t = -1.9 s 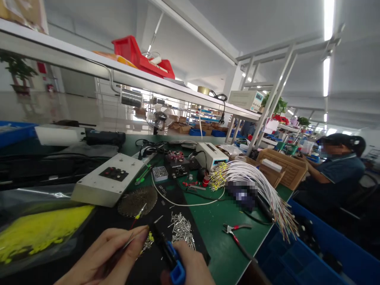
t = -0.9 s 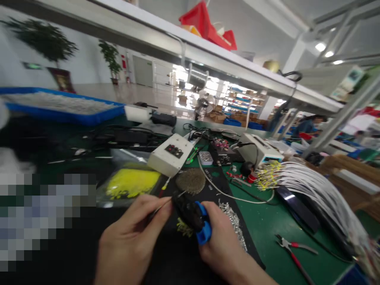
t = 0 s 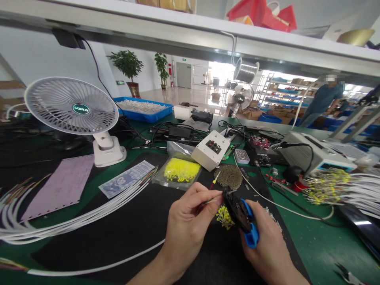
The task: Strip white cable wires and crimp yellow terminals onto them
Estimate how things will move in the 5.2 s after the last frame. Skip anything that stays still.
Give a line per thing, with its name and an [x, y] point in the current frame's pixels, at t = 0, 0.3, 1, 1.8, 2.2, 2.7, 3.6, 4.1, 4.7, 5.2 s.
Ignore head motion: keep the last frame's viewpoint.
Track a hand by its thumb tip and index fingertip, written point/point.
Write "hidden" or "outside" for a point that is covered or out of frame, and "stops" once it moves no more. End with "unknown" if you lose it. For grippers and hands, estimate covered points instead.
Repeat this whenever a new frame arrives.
blue-handled crimping tool: [244, 221] [244, 222] [243, 223] [245, 224] [243, 219] [244, 218] [276, 219] [318, 238] [317, 232] [313, 238]
white multi-core cable: [122, 262] [117, 265] [109, 268] [90, 282] [151, 260] [151, 266] outside [112, 283] [121, 281] [119, 278]
yellow crimp terminal: [228, 191] [230, 193] hidden hidden hidden hidden [221, 192] [233, 199] hidden hidden
left hand: [221, 200]/[226, 195] [222, 200]/[226, 194] [222, 201]/[226, 196] [223, 205]/[229, 200] [221, 204]/[223, 195] [221, 205]/[224, 199] [214, 195]/[217, 198] [223, 207]/[231, 201] [211, 202]/[214, 184] [210, 203]/[212, 185]
right hand: [247, 226]/[241, 206] [246, 227]/[240, 207] [245, 227]/[238, 207] [243, 227]/[239, 216] [240, 226]/[237, 217] [241, 225]/[237, 206] [267, 215]/[271, 193] [310, 239]/[324, 227] [296, 225]/[302, 213] [238, 209]/[237, 209]

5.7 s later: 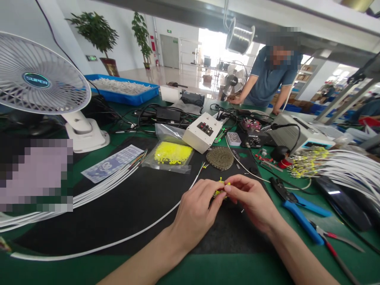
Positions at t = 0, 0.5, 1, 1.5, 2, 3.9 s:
left hand: [223, 196]/[226, 191] [220, 194]/[224, 192] [221, 197]/[224, 196] [217, 191]/[218, 193] [218, 193]/[219, 195] [218, 184]/[221, 186]
right hand: [225, 188]/[224, 185] [226, 192]/[226, 186] [225, 195]/[224, 186] [291, 209]/[292, 202] [290, 210]/[294, 213] unknown

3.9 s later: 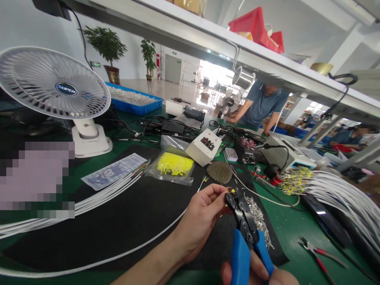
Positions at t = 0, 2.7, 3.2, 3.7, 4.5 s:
blue-handled crimping tool: hidden hidden [245, 246] [273, 242] [256, 179]
white multi-core cable: [122, 253] [122, 253] [122, 253] [122, 258] [145, 257]
yellow crimp terminal: [233, 191] [235, 198] [234, 199] [258, 200] hidden
left hand: [230, 193]/[231, 196] [234, 201]/[235, 200] [234, 203]/[233, 201] [206, 189]/[202, 181] [224, 198]/[227, 194]

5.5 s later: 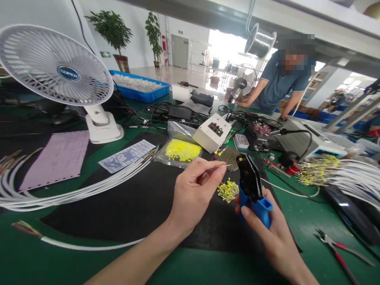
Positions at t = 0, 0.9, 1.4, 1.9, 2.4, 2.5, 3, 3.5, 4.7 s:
blue-handled crimping tool: [253, 195] [244, 203] [254, 215] [255, 213] [250, 212] [248, 210] [244, 204] [245, 210] [324, 249]
white multi-core cable: [134, 242] [127, 246] [133, 246] [134, 247] [130, 250] [128, 252] [209, 183] [210, 182] [102, 266]
yellow crimp terminal: [240, 159] [230, 166] [243, 179] [244, 181] [243, 180] [243, 179] hidden hidden [241, 224]
left hand: [224, 170]/[226, 167] [224, 173]/[226, 171] [239, 182]/[240, 186] [239, 184]/[241, 187] [239, 183]/[239, 187] [238, 183]/[239, 187] [237, 180]/[235, 187] [236, 179]/[235, 181] [238, 223]/[238, 225]
right hand: [245, 207]/[245, 199] [235, 214]/[239, 211] [251, 231]/[254, 198] [255, 225]/[256, 194] [245, 220]/[244, 199] [243, 219]/[242, 200] [236, 205]/[237, 210] [236, 211]/[237, 217] [316, 246]/[298, 232]

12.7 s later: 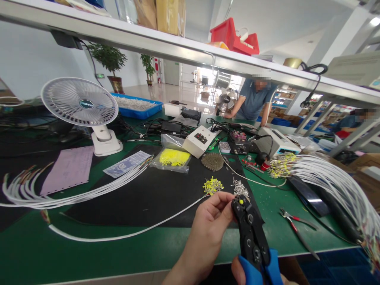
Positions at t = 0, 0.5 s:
yellow crimp terminal: [242, 202] [229, 209]
left hand: [238, 203]/[239, 203] [215, 204]/[216, 201]

